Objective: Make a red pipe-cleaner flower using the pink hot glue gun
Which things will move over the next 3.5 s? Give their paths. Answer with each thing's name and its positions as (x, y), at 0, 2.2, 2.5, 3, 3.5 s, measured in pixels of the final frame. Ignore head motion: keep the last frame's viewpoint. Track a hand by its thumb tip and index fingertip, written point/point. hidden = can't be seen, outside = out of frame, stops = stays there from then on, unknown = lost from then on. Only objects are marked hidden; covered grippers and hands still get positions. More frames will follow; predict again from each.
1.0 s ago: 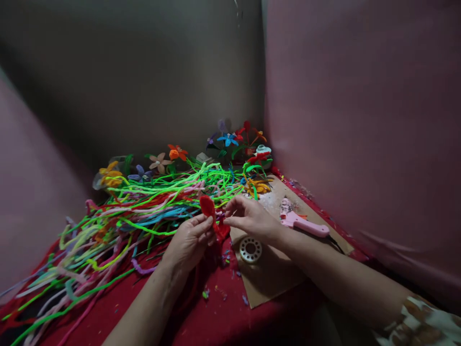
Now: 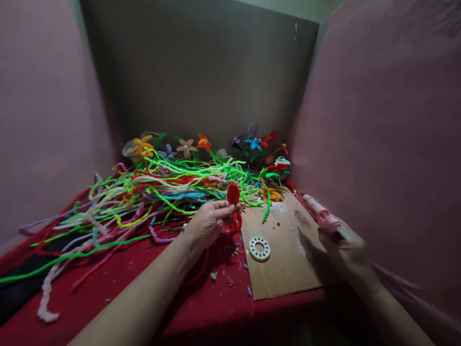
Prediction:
pink hot glue gun: (326, 218) (262, 199) stops
right hand: (318, 228)/(318, 221) (250, 211)/(244, 191) stops

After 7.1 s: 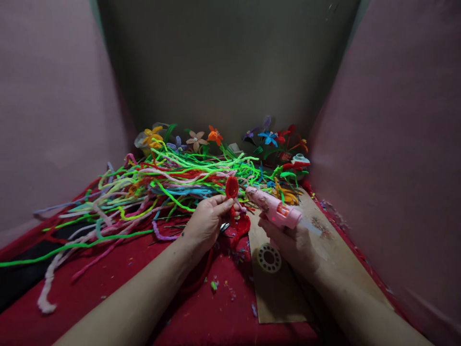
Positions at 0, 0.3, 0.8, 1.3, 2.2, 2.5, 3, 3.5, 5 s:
right hand: (262, 220)/(256, 196) (262, 221)/(256, 197) (261, 221)/(253, 197) (261, 224)/(250, 198) (260, 223)/(252, 198) (259, 224)/(250, 199) (258, 226)/(248, 201) (261, 225)/(252, 199) unknown

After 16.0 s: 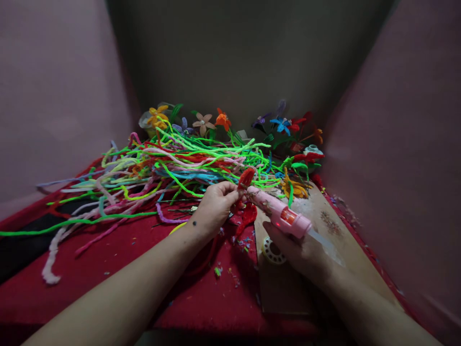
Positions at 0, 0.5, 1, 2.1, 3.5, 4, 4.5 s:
right hand: (267, 225)/(258, 199) (267, 225)/(258, 197) (267, 224)/(256, 198) (266, 223)/(257, 196) (270, 218)/(261, 189) stops

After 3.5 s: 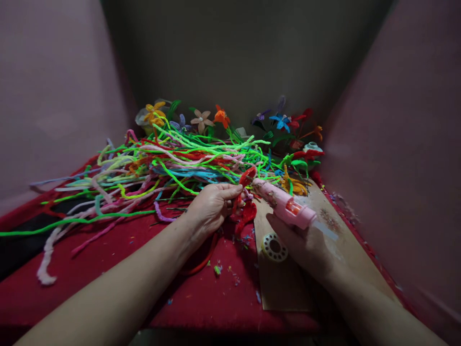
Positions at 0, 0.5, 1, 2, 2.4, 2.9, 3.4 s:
pink hot glue gun: (286, 204) (283, 206) (285, 205) (333, 204) (345, 227) (331, 212) (319, 218)
right hand: (270, 216)/(261, 187) (269, 218)/(261, 191) (270, 216)/(261, 189) (319, 214)/(316, 190) (342, 235)/(347, 236) (331, 222)/(334, 217) (316, 210)/(313, 208)

